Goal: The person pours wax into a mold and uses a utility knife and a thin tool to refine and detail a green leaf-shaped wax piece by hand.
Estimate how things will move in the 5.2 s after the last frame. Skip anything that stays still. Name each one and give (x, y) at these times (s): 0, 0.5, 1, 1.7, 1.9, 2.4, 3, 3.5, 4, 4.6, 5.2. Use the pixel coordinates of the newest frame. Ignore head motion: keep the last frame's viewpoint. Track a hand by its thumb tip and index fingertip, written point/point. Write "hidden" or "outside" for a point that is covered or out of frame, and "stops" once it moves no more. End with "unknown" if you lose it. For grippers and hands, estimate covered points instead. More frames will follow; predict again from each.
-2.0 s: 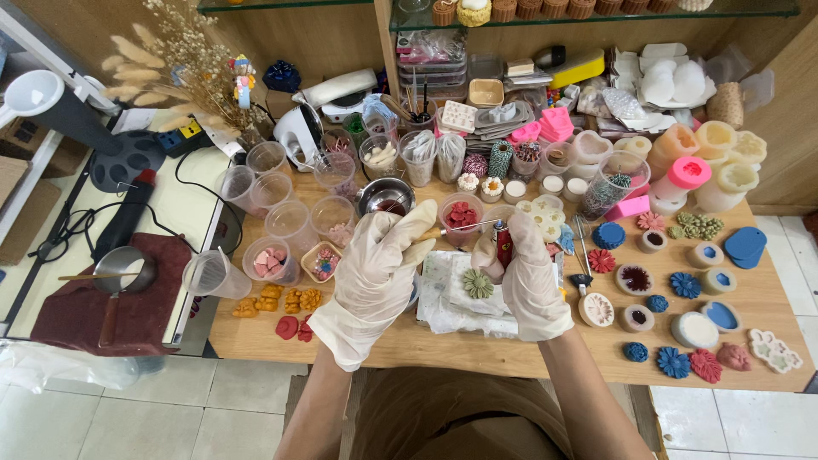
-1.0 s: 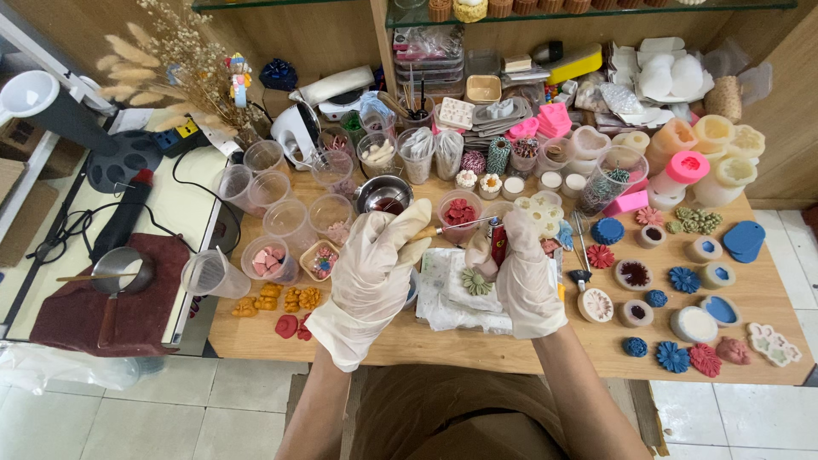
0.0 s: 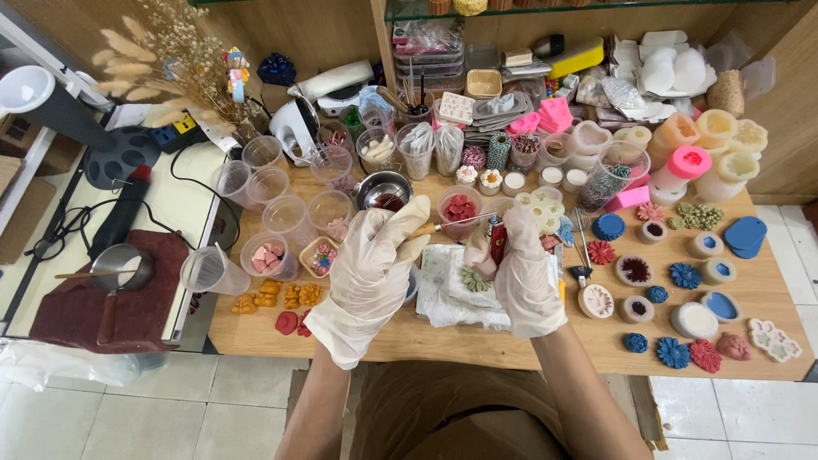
red and silver lighter: (496, 239) (495, 239) (503, 239) (561, 278) (567, 275) (532, 267) stops
thin awl with wooden handle: (437, 227) (436, 227) (437, 229) (448, 259) (448, 258) (450, 256) (497, 258) (512, 249) (504, 250) stops
left hand: (426, 239)/(422, 204) (425, 241)/(420, 207) (426, 243)/(423, 206) (435, 271)/(435, 254) (436, 270)/(434, 252) (440, 269)/(445, 253) (499, 296)/(484, 251) (491, 290)/(470, 254) stops
right hand: (519, 210)/(489, 234) (515, 208)/(483, 246) (522, 209)/(493, 240) (580, 267)/(552, 276) (580, 265)/(557, 288) (536, 289)/(543, 257) (501, 291)/(486, 261) (509, 250)/(504, 248) (492, 253)/(501, 254) (483, 255)/(495, 256) (482, 258)/(487, 254)

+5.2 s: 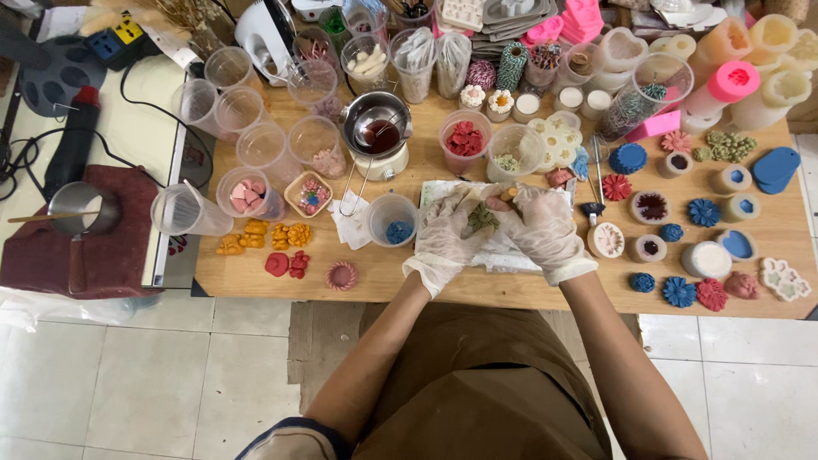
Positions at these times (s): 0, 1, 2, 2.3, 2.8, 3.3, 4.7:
green wax flower: (482, 218) (477, 188) (455, 178) (424, 185) (416, 180) (402, 179) (476, 216)
thin awl with wooden handle: (506, 194) (593, 198) (507, 210) (472, 212) (454, 209) (494, 200) hidden
left hand: (489, 233)/(474, 198) (458, 183)/(484, 182) (437, 186)/(456, 173) (407, 196)/(423, 176) (400, 194)/(415, 181) (378, 185)/(408, 176) (498, 224)/(486, 181)
right hand: (487, 204)/(493, 199) (614, 210)/(610, 196) (508, 222)/(509, 207) (472, 219)/(473, 207) (466, 221)/(466, 210) (516, 215)/(510, 208) (608, 226)/(616, 218)

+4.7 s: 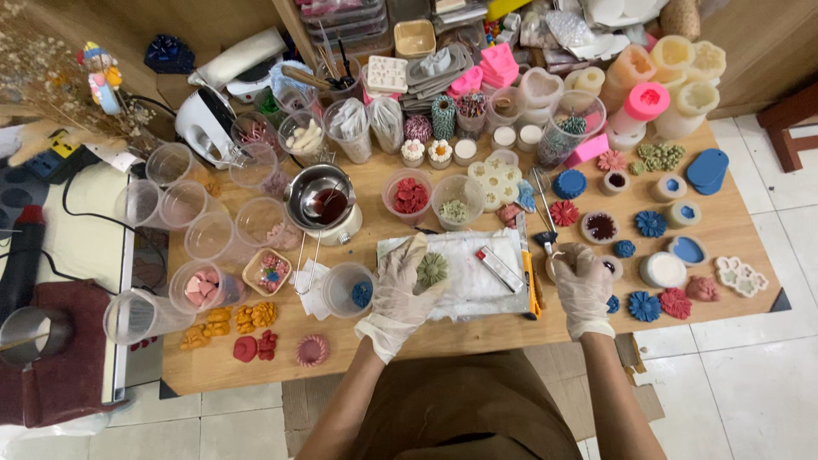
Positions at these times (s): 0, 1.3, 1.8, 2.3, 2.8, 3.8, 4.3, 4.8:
small white candle wick: hidden hidden hidden hidden hidden (521, 240) (454, 274) (441, 280)
left hand: (443, 283)/(424, 244) (474, 79)/(471, 80) (488, 83)/(484, 79) (477, 71)/(476, 75) (487, 80)/(489, 79) (445, 288)/(432, 234) (392, 265)/(427, 233) (405, 282)/(428, 247)
right hand: (557, 261)/(563, 250) (533, 165)/(529, 158) (531, 165)/(528, 158) (532, 160)/(527, 153) (517, 136)/(518, 122) (535, 253)/(525, 232) (470, 290)/(470, 255) (467, 289)/(469, 259)

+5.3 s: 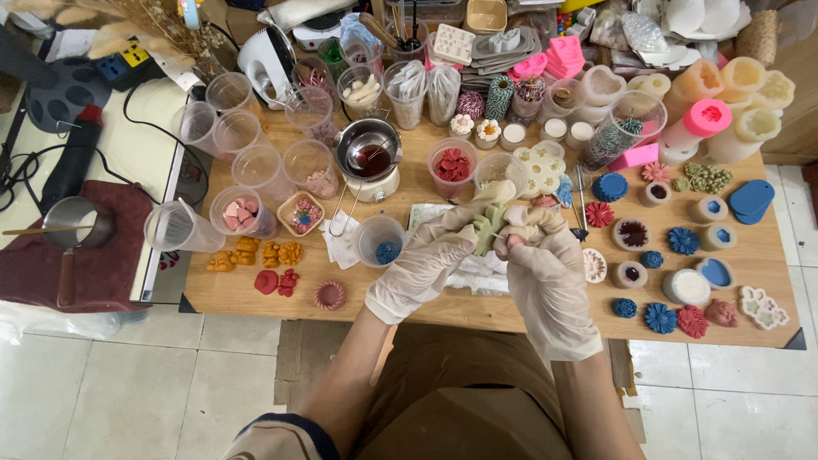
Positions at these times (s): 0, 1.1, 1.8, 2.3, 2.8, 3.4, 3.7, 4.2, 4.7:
green wax flower: (489, 227) (501, 220) (593, 216) (608, 240) (672, 221) (660, 214) stops
round white silicone flower mold: (593, 266) (593, 266) (593, 266) (593, 266) (593, 266) (593, 266) (593, 266) (596, 256) (451, 233)
left hand: (472, 243)/(488, 206) (502, 241)/(498, 201) (517, 172)/(509, 166) (521, 177)/(527, 165) (525, 191)/(527, 181) (514, 195)/(517, 189) (516, 203)/(518, 196) (442, 212)/(441, 208) (413, 236)/(414, 229)
right hand: (517, 247)/(528, 220) (520, 244)/(514, 235) (629, 231)/(616, 221) (657, 249)/(653, 236) (702, 211)/(704, 211) (722, 206)/(721, 201) (618, 257)/(642, 217) (585, 265)/(606, 240) (444, 258)/(462, 191)

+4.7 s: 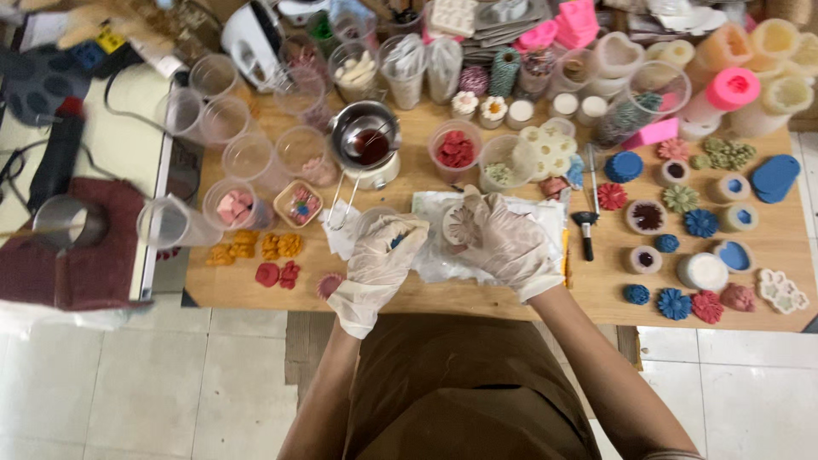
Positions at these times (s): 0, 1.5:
left hand: (420, 235)/(422, 227) (350, 197)/(334, 182)
right hand: (453, 257)/(472, 184) (522, 165)/(517, 150)

